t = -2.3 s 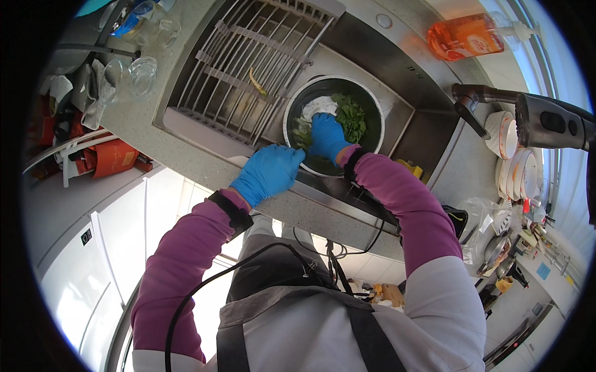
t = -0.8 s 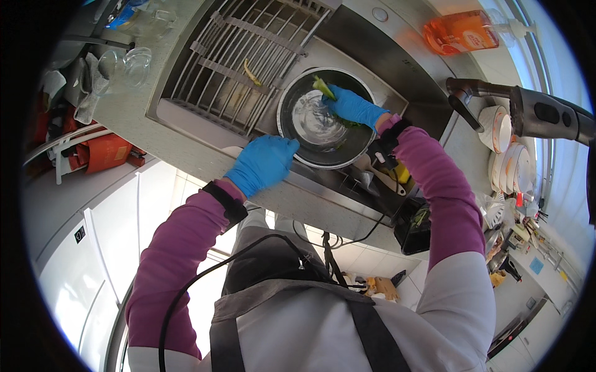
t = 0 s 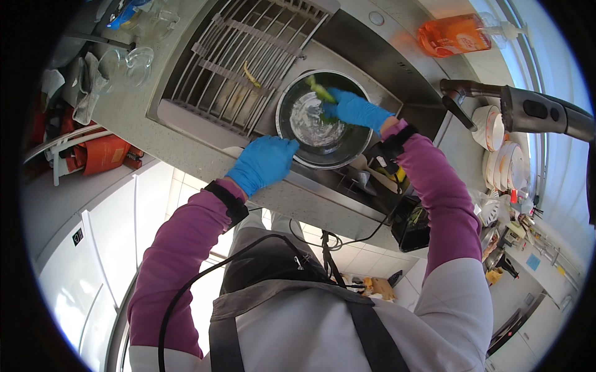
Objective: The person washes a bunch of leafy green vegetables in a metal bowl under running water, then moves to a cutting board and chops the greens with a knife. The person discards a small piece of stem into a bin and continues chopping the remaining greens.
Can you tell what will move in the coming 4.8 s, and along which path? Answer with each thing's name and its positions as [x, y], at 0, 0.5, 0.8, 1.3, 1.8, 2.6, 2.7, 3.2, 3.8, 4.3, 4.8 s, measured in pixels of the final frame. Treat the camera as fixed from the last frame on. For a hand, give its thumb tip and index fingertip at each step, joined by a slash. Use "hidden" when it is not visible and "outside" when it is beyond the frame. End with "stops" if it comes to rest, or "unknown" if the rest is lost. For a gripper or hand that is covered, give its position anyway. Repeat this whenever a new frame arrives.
bunch of leafy greens: [329, 102] [326, 111] [331, 118] [323, 124] [333, 95] [342, 114] [357, 98] [437, 142] [422, 172] [395, 158] [343, 141]
large steel washing bowl: [324, 119] [324, 119] [325, 119] [325, 119] [325, 119] [326, 120] [328, 120] [318, 115] [330, 112] [330, 110] [373, 103]
left hand: [285, 156]/[289, 149] [286, 154]/[288, 149] [286, 155]/[287, 150] [287, 155]/[288, 149] [287, 156]/[289, 151] [285, 153]/[289, 144] [286, 150]/[290, 140] [274, 123]/[276, 120] [300, 107]/[301, 101] [287, 96]/[297, 74] [314, 81]/[347, 19]
right hand: [324, 107]/[323, 104] [340, 92]/[337, 92] [339, 99]/[341, 107] [313, 113]/[312, 120] [319, 101]/[320, 105] [345, 78]/[344, 91] [371, 62]/[365, 79] [476, 122]/[460, 138] [464, 165]/[444, 170] [432, 141]/[413, 145] [375, 116]/[358, 118]

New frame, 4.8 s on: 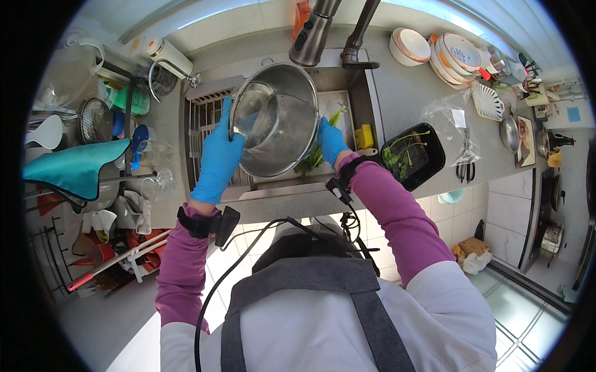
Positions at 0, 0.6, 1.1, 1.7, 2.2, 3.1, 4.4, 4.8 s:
bunch of leafy greens: [317, 149] [320, 143] [340, 120] [355, 94] [359, 101] [345, 126] [303, 108] [292, 110]
large steel washing bowl: [275, 120] [284, 107] [281, 99] [295, 107] [297, 121] [283, 88] [240, 70] [234, 75]
left hand: [238, 135]/[228, 99] [236, 124]/[239, 83] [234, 131]/[248, 95] [259, 125]/[277, 94] [260, 116]/[263, 91] [238, 116]/[238, 108] [201, 98]/[193, 64] [196, 103]/[186, 71]
right hand: [323, 117]/[315, 127] [323, 116]/[319, 125] [352, 86]/[346, 97] [369, 63]/[362, 69] [371, 65]/[364, 75] [352, 92]/[347, 100] [332, 78]/[324, 90] [315, 77]/[310, 88]

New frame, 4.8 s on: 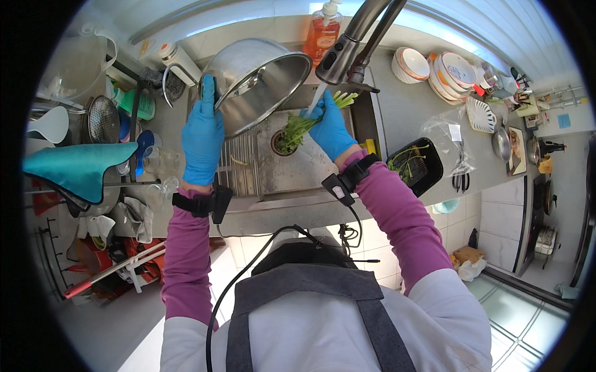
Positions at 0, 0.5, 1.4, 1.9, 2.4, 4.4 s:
bunch of leafy greens: [304, 124] [301, 142] [311, 136] [313, 128] [278, 143] [362, 119]
large steel washing bowl: [255, 86] [252, 89] [248, 100] [258, 101] [249, 98] [300, 137]
left hand: [214, 111]/[209, 78] [210, 110]/[205, 77] [205, 117]/[194, 91] [217, 114]/[208, 88] [208, 113]/[197, 89] [265, 146]/[261, 137]
right hand: [326, 93]/[322, 104] [287, 125]/[289, 136] [309, 110]/[310, 118] [316, 99]/[320, 111] [276, 150]/[277, 143] [365, 82]/[364, 92]

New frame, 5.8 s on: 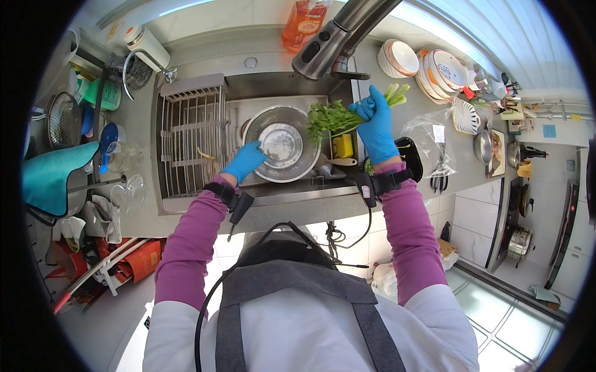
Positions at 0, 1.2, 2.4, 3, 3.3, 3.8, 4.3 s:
bunch of leafy greens: [346, 114] [317, 143] [276, 147] [265, 144] [268, 139] [235, 149] [250, 139]
left hand: [264, 154]/[263, 146] [274, 143]/[266, 115] [279, 130]/[284, 120] [279, 130]/[280, 123] [279, 124]/[280, 120] [218, 108]/[223, 113] [224, 106]/[226, 118]
right hand: [373, 88]/[376, 106] [331, 107]/[325, 122] [296, 110]/[271, 118] [323, 106]/[283, 117] [317, 106]/[277, 118] [299, 150]/[297, 147] [284, 132]/[265, 142]

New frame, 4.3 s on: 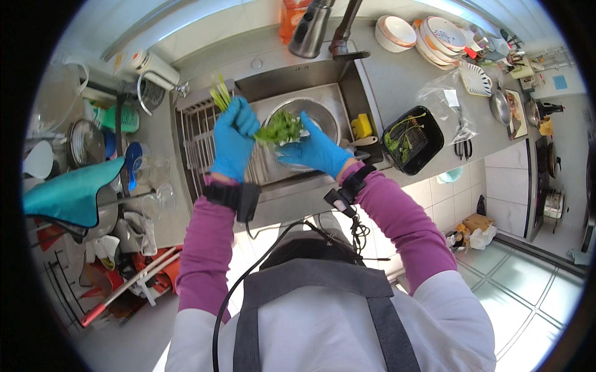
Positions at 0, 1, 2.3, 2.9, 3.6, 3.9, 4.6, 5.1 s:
bunch of leafy greens: [266, 128] [279, 132] [270, 132] [291, 130] [528, 162] [536, 159] [536, 132] [542, 134]
small leafy sprig: hidden [306, 105] [394, 145] [394, 145] hidden hidden hidden hidden
left hand: [236, 102]/[240, 112] [267, 113]/[271, 118] [258, 98]/[264, 103] [272, 91]/[277, 98] [555, 145]/[553, 148] [556, 141]/[557, 145] [548, 117]/[548, 119] [550, 117]/[551, 120]
right hand: [299, 120]/[284, 134] [299, 129]/[302, 117] [337, 155]/[333, 156] [409, 187]/[396, 181] [494, 232]/[487, 226] [512, 222]/[506, 217] [533, 191]/[529, 187] [528, 150]/[526, 144]

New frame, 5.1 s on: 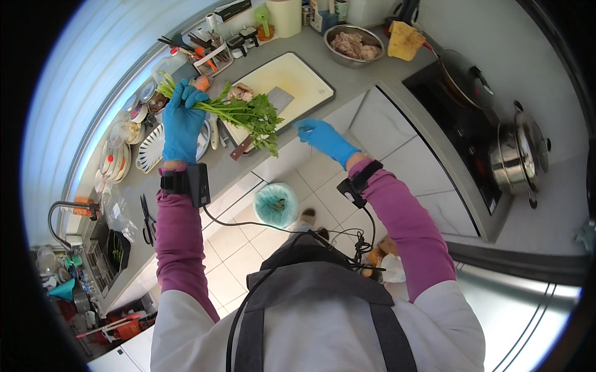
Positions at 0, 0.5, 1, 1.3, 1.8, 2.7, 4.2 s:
bunch of leafy greens: [228, 110] [198, 77] [234, 52] [244, 39] [267, 103] [269, 117] [265, 109]
cleaver with brown wooden handle: [271, 109] [265, 120] [296, 100] [307, 78] [293, 65] [285, 63] [285, 63]
left hand: [178, 85]/[182, 85] [153, 71]/[157, 71] [195, 45]/[199, 43] [202, 39]/[207, 38] [244, 117]/[250, 115] [250, 135]/[249, 144] [272, 106]/[269, 106]
right hand: [299, 135]/[293, 127] [251, 156]/[244, 145] [298, 128]/[299, 120] [318, 99]/[319, 90] [313, 78]/[308, 68] [292, 88]/[280, 87] [274, 96]/[273, 96]

